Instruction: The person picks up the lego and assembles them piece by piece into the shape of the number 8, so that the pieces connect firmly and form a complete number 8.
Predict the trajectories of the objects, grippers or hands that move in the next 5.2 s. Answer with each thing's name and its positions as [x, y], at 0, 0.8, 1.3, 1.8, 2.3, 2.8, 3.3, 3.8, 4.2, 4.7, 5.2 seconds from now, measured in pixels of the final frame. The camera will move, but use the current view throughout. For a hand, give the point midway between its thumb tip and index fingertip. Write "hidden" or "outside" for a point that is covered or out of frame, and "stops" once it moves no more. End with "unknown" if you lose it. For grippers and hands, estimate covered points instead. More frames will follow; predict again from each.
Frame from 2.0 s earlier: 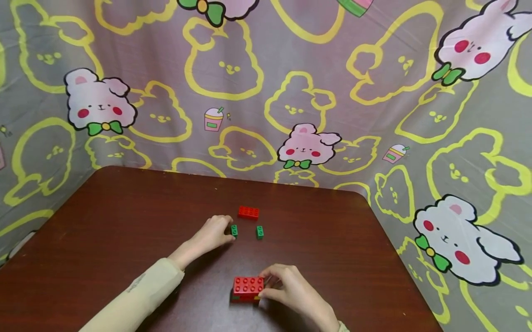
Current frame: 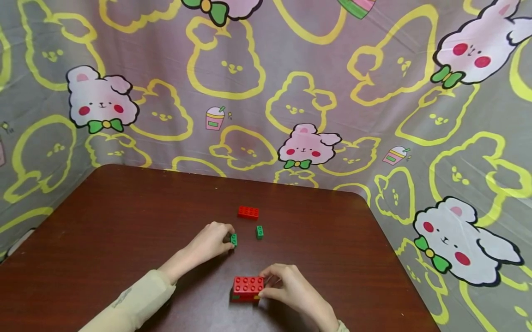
small green lego brick: [234, 240] [235, 249] [236, 262] [237, 273] [238, 277] stops
left hand: [233, 242] [235, 252] [236, 265] [237, 275] [238, 280] [238, 283] stops

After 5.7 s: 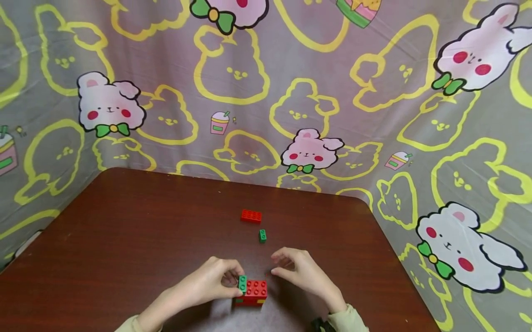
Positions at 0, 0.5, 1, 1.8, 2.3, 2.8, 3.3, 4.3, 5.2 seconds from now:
small green lego brick: [263, 236] [263, 236] [263, 236] [262, 235] [263, 235] [263, 235] [265, 241] [264, 257] [268, 267]
right hand: [270, 268] [268, 249] [266, 241] [263, 236] [261, 237] [262, 238] [264, 243] [262, 260] [267, 271]

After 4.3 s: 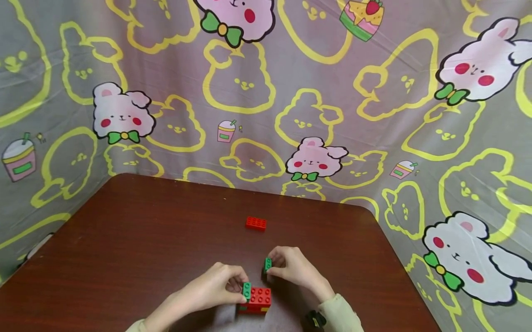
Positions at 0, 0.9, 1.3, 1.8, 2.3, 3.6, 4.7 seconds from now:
small green lego brick: [268, 265] [273, 274] [275, 278] [275, 283] [273, 287] [269, 291] [269, 291]
right hand: [266, 268] [271, 279] [273, 285] [274, 288] [271, 293] [267, 296] [267, 297]

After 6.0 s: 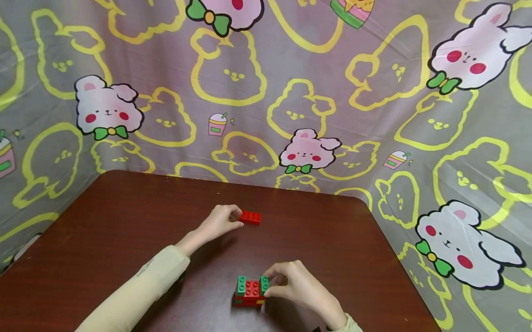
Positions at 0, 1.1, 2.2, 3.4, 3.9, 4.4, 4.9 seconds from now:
red 2x4 lego brick: [251, 218] [250, 217] [250, 217] [246, 226] [244, 231] [245, 239] [247, 248]
left hand: [241, 220] [243, 217] [244, 217] [240, 226] [237, 232] [237, 241] [240, 250]

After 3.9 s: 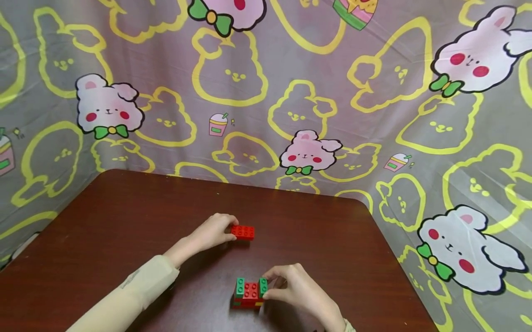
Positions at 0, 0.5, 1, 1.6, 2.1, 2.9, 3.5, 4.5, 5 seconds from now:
red 2x4 lego brick: [244, 232] [244, 240] [246, 249] [249, 257] [252, 264] [254, 276] [254, 281] stops
left hand: [236, 233] [236, 242] [239, 251] [242, 258] [245, 265] [247, 278] [246, 284] stops

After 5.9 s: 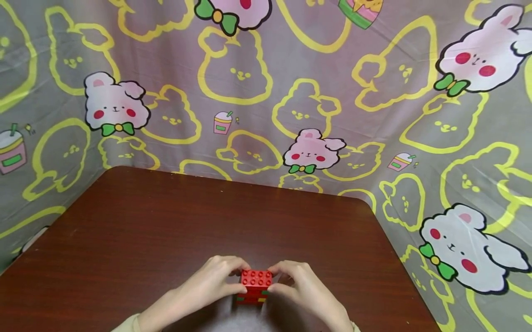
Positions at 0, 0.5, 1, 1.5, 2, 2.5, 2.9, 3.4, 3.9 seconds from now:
small green lego brick: hidden hidden [242, 289] [243, 282] [242, 273] [243, 264] [243, 259] [243, 255] [242, 253]
small green lego brick: [264, 293] [264, 293] [264, 290] [265, 283] [264, 272] [263, 265] [262, 260] [261, 257] [261, 255]
red 2x4 lego brick: [257, 279] [256, 279] [257, 276] [256, 269] [255, 260] [254, 253] [254, 249] stops
red, green and yellow lego stack: [252, 298] [251, 298] [252, 297] [251, 295] [251, 288] [251, 283] [252, 278] [251, 274] [251, 272]
left hand: [249, 282] [249, 283] [246, 279] [246, 269] [244, 260] [244, 252] [243, 248] stops
right hand: [265, 283] [266, 283] [265, 280] [265, 271] [265, 261] [263, 253] [262, 251] stops

